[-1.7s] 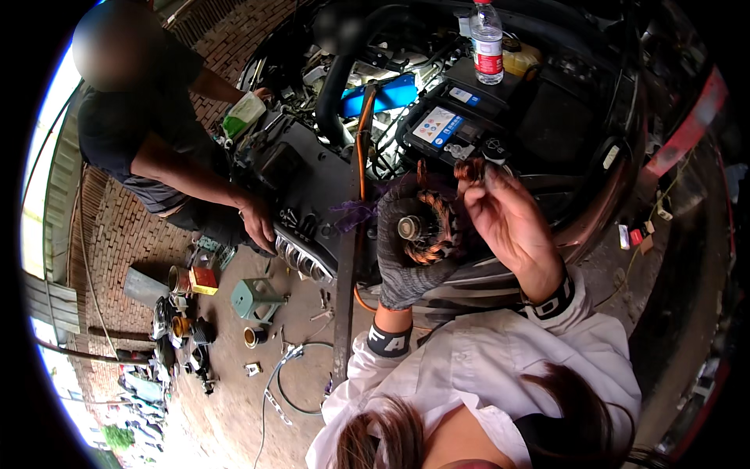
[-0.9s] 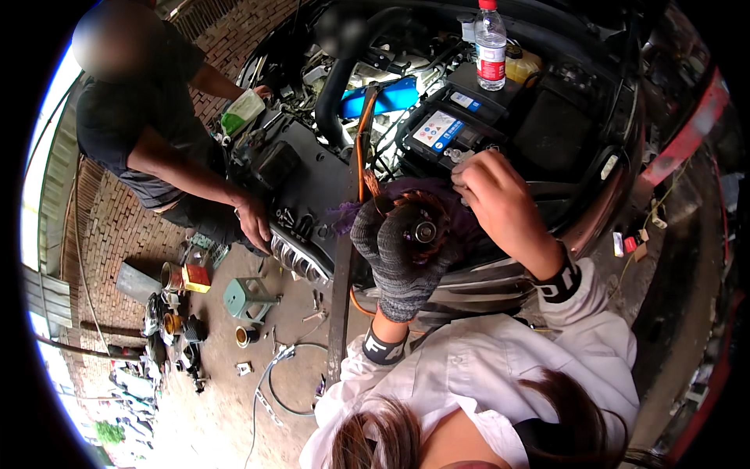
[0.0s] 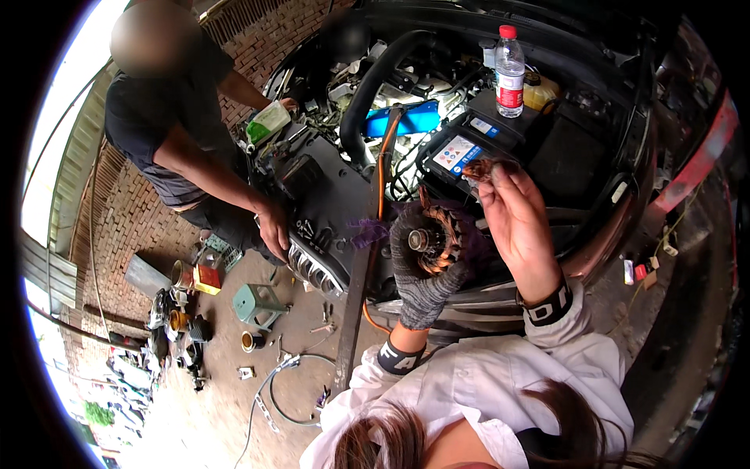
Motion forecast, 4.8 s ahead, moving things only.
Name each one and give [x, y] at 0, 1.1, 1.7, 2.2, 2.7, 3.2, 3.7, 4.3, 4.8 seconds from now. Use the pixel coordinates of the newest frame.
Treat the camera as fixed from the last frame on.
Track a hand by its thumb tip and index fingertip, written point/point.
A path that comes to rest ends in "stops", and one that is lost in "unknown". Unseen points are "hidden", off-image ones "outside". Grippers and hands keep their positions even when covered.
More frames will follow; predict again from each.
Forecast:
motor armature with copper windings: [430, 239] [427, 235] [429, 231] [411, 234] [424, 231] [423, 243] [466, 238] [443, 246] [423, 232]
small bundle of copper wire: [477, 171] [494, 242] [485, 163] [478, 184] [470, 208] [499, 240] [523, 269] [501, 237] [508, 224]
left hand: [465, 264]/[411, 214] [453, 251]/[425, 216] [451, 243]/[424, 214] [446, 253]/[400, 215] [460, 242]/[405, 215] [462, 256]/[405, 223] [477, 276]/[472, 210] [457, 288]/[444, 204] [454, 271]/[409, 204]
right hand: [501, 169]/[494, 161] [515, 219]/[500, 215] [505, 168]/[499, 154] [488, 240]/[486, 232] [487, 216]/[487, 198] [474, 218]/[471, 211] [523, 260]/[523, 248] [516, 230]/[506, 214] [519, 208]/[509, 188]

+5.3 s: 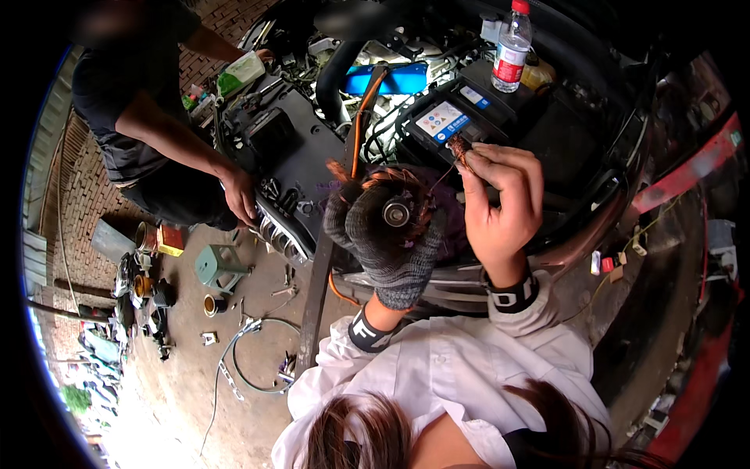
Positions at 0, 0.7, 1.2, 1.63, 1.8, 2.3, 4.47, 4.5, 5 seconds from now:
motor armature with copper windings: [397, 209] [392, 198] [403, 206] [414, 213] [425, 221] [402, 199] [431, 229] [433, 227] [410, 198]
small bundle of copper wire: [458, 147] [444, 229] [469, 151] [468, 185] [467, 199] [464, 241] [479, 206] [478, 208] [475, 232]
left hand: [434, 210]/[383, 190] [431, 216]/[370, 172] [428, 233]/[398, 176] [440, 245]/[412, 192] [436, 244]/[425, 200] [429, 220]/[395, 175] [452, 269]/[430, 201] [453, 263]/[430, 200] [444, 217]/[401, 185]
right hand: [461, 161]/[472, 157] [458, 218]/[455, 206] [489, 157]/[481, 145] [453, 176]/[458, 169] [462, 189]/[461, 179] [474, 232]/[466, 219] [499, 197]/[485, 186] [501, 198]/[488, 185] [495, 219]/[489, 213]

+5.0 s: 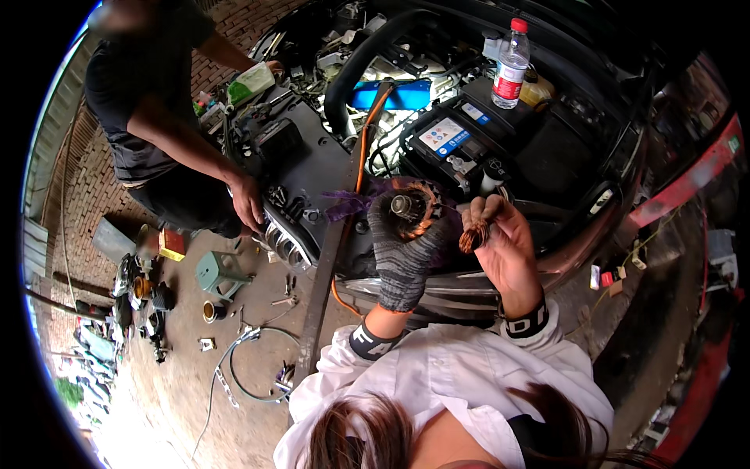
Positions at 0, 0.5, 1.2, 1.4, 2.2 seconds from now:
motor armature with copper windings: [411, 208] [413, 219] [424, 235] stops
small bundle of copper wire: [472, 238] [515, 157] [480, 246] [474, 191] [449, 182]
left hand: [443, 225]/[403, 195] [433, 238]/[396, 193] [449, 270]/[414, 208] [460, 263]/[422, 207] [455, 255]/[430, 212]
right hand: [491, 226]/[486, 220] [533, 165]/[523, 155] [493, 235]/[489, 222] [489, 188]/[483, 180] [463, 190]/[472, 178]

